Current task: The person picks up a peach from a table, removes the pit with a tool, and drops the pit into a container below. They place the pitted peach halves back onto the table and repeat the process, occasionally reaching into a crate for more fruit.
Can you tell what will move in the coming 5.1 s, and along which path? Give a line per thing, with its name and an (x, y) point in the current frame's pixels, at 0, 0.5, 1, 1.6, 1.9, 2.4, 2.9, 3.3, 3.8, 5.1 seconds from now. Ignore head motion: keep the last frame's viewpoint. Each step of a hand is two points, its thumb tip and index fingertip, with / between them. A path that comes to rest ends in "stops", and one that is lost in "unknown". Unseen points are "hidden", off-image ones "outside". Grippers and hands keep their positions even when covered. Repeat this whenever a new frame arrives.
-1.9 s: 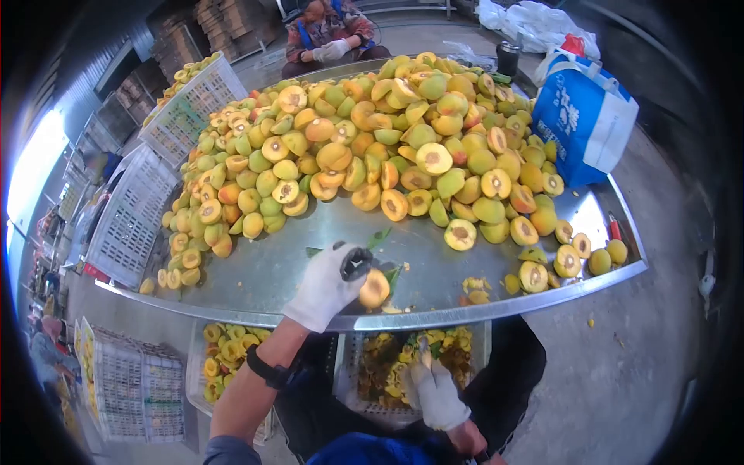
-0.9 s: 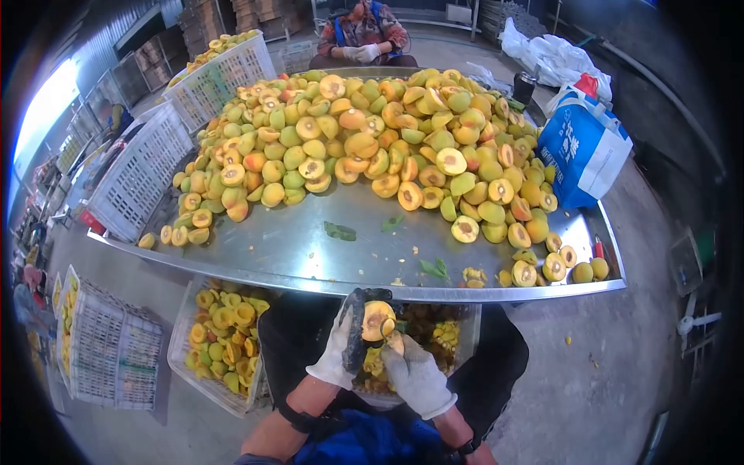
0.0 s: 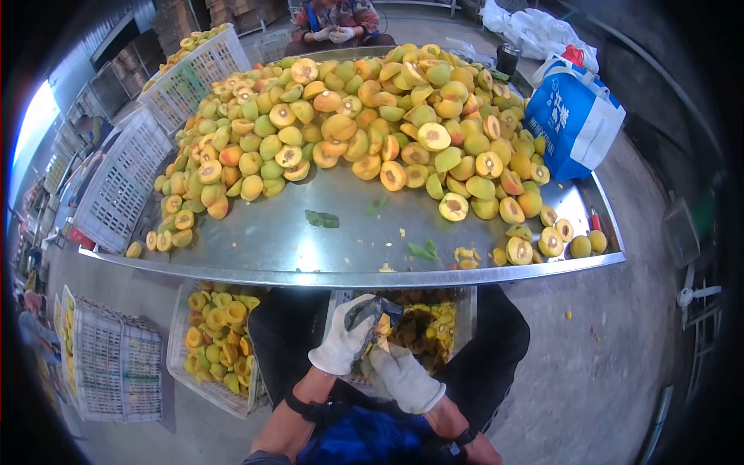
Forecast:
pitting knife: (382, 341) (375, 341) (383, 341) (386, 349) (381, 359) (404, 337) (410, 334) (403, 319) (392, 333) (385, 340)
yellow peach half: (382, 324) (384, 329) (389, 326) (391, 333) (331, 325) hidden hidden hidden hidden hidden
yellow peach half: (393, 176) (393, 176) (393, 176) (393, 176) (393, 176) (393, 176) (381, 187) (369, 287) (382, 314) (390, 330)
left hand: (372, 318)/(376, 301) (377, 315)/(392, 312) (372, 304)/(388, 308) (366, 303)/(394, 307) (324, 314)/(324, 304) (380, 189)/(388, 166) (385, 195)/(387, 168) (378, 288)/(374, 262) (359, 307)/(377, 294) (382, 305)/(402, 310)
right hand: (377, 356)/(368, 366) (379, 352)/(376, 374) (381, 353)/(378, 373) (390, 360)/(378, 379) (384, 370)/(385, 371) (403, 345)/(406, 349) (407, 344)/(405, 347) (393, 338)/(395, 326) (385, 347)/(388, 340) (386, 359)/(379, 378)

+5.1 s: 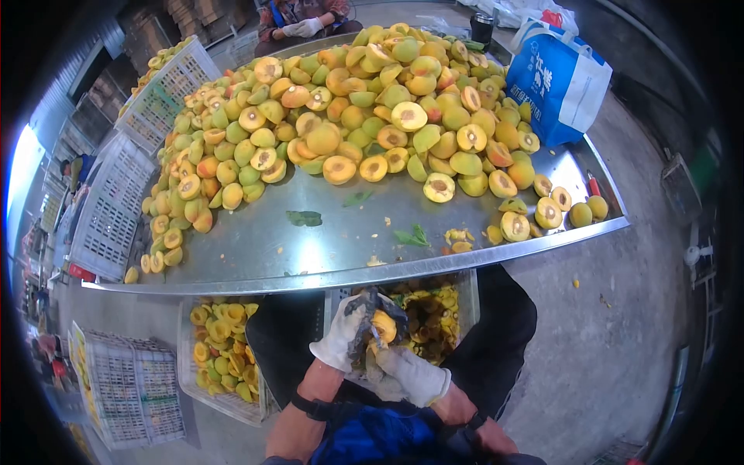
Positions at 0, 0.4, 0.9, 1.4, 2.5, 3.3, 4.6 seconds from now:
pitting knife: (378, 338) (392, 354) (402, 334) (416, 322) (366, 336) (368, 336) (358, 350)
yellow peach half: (382, 327) (312, 323) hidden hidden hidden hidden hidden
yellow peach half: (339, 170) (339, 170) (339, 170) (331, 209) (339, 320) (351, 322) (352, 336)
left hand: (367, 305)/(392, 305) (281, 303)/(293, 300) (320, 181)/(308, 160) (340, 211)/(330, 187) (329, 312)/(322, 299) (342, 329)/(341, 299) (340, 334)/(355, 311)
right hand: (381, 359)/(377, 378) (396, 367)/(394, 365) (400, 342)/(404, 337) (408, 338)/(404, 340) (366, 352)/(367, 345) (364, 351)/(356, 353) (349, 366)/(349, 384)

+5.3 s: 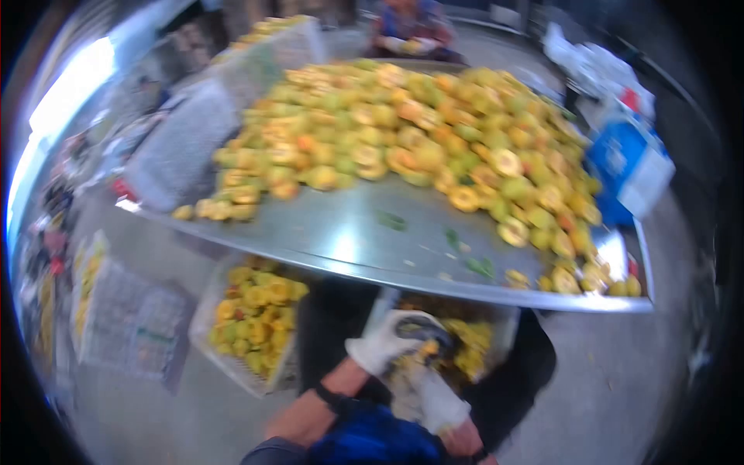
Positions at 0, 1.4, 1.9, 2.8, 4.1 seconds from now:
pitting knife: hidden hidden (446, 340) (420, 324) hidden
yellow peach half: (428, 348) (430, 345) (309, 302) hidden hidden
yellow peach half: (323, 178) (323, 178) (323, 178) (348, 240) hidden
left hand: (423, 345)/(436, 325) (412, 328)/(424, 313) (330, 307)/(320, 291) (346, 225)/(353, 212) (411, 316)/(415, 294)
right hand: (412, 363)/(407, 385) (398, 362)/(397, 393) (444, 344)/(438, 362) (412, 345)/(412, 339) (380, 353)/(377, 365)

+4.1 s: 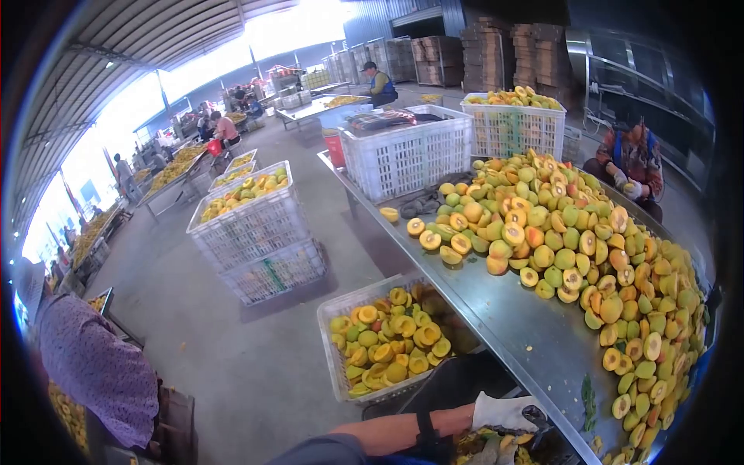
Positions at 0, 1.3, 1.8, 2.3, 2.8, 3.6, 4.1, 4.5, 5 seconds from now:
pitting knife: hidden hidden (541, 440) (524, 434) (517, 437) outside outside (550, 464) (528, 446)
yellow-green peach half: (529, 277) (532, 282) (549, 387) (525, 414) (525, 426) (490, 376) hidden hidden hidden
yellow peach half: (611, 359) (611, 359) (611, 359) (611, 359) (611, 359) (611, 359) (615, 360) (597, 389) (539, 433)
left hand: (533, 430)/(544, 416) (535, 283)/(533, 267) (549, 397)/(564, 373) (524, 404)/(534, 404) (528, 416)/(531, 415) (491, 388)/(505, 368) (613, 364)/(615, 345) (599, 395)/(610, 380) (544, 406)/(550, 422)
right hand: (494, 443)/(484, 450) (482, 461)/(480, 460) (533, 441)/(520, 441) (519, 441)/(515, 438) (510, 443)/(496, 444) outside outside outside (520, 454)/(520, 446)

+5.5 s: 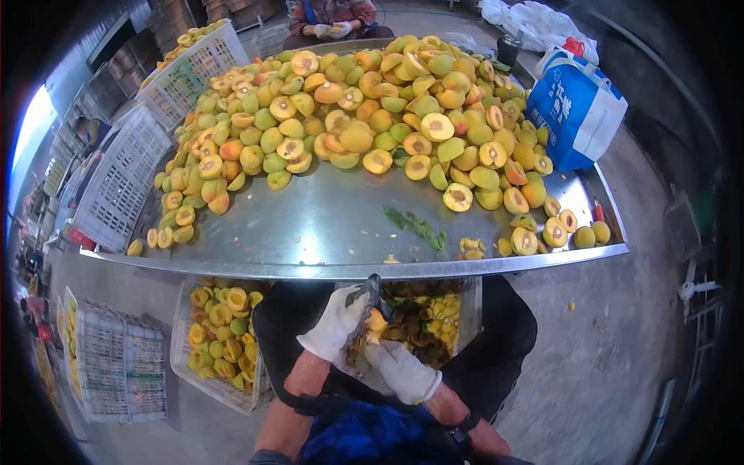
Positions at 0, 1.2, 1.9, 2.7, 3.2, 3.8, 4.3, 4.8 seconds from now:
pitting knife: (372, 336) (417, 326) (462, 310) (408, 336) (409, 334) (396, 341) (399, 340) (410, 344)
yellow-green peach half: (458, 198) (458, 198) (436, 260) (405, 321) (407, 319) (402, 333) (402, 322) hidden
left hand: (364, 289)/(376, 297) (374, 237)/(374, 208) (439, 273)/(443, 234) (393, 308)/(408, 302) (408, 306)/(417, 298) (408, 318)/(416, 316) (389, 297)/(410, 301) (296, 306)/(288, 293)
right hand: (370, 348)/(364, 358) (418, 338)/(409, 354) (453, 322)/(443, 325) (404, 351)/(400, 348) (407, 349)/(397, 353) (401, 349)/(390, 374) (402, 350)/(395, 373) (409, 353)/(412, 359)

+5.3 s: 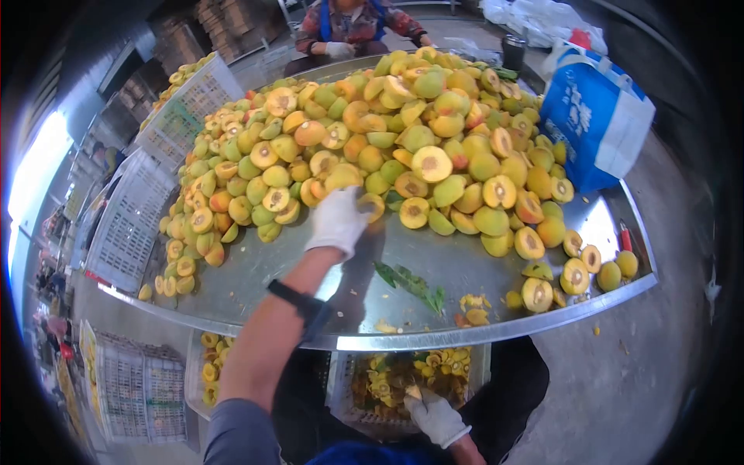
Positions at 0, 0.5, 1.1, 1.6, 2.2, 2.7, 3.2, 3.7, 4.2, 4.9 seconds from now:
pitting knife: (413, 391) (434, 390) (393, 396) (377, 402) (383, 391) (383, 399) (367, 415) (371, 408) (355, 409) (361, 396)
yellow peach half: (370, 207) (387, 263) (381, 376) (372, 380) (376, 375) (377, 386) (375, 405) (379, 387) (305, 381) (316, 368)
left hand: (369, 209)/(357, 196) (388, 280)/(374, 244) (357, 374)/(369, 361) (355, 378)/(369, 366) (349, 367)/(368, 366) (363, 383)/(375, 360) (372, 396)/(388, 398) (348, 360)/(378, 363) (273, 368)/(302, 360) (276, 350)/(320, 341)
right hand: (412, 399)/(416, 403) (426, 397)/(421, 401) (379, 424)/(385, 408) (375, 415)/(379, 407) (378, 402)/(379, 400) (380, 413)/(374, 421) (367, 424)/(367, 441) (369, 427)/(374, 443) (356, 424)/(355, 415) (361, 412)/(371, 402)

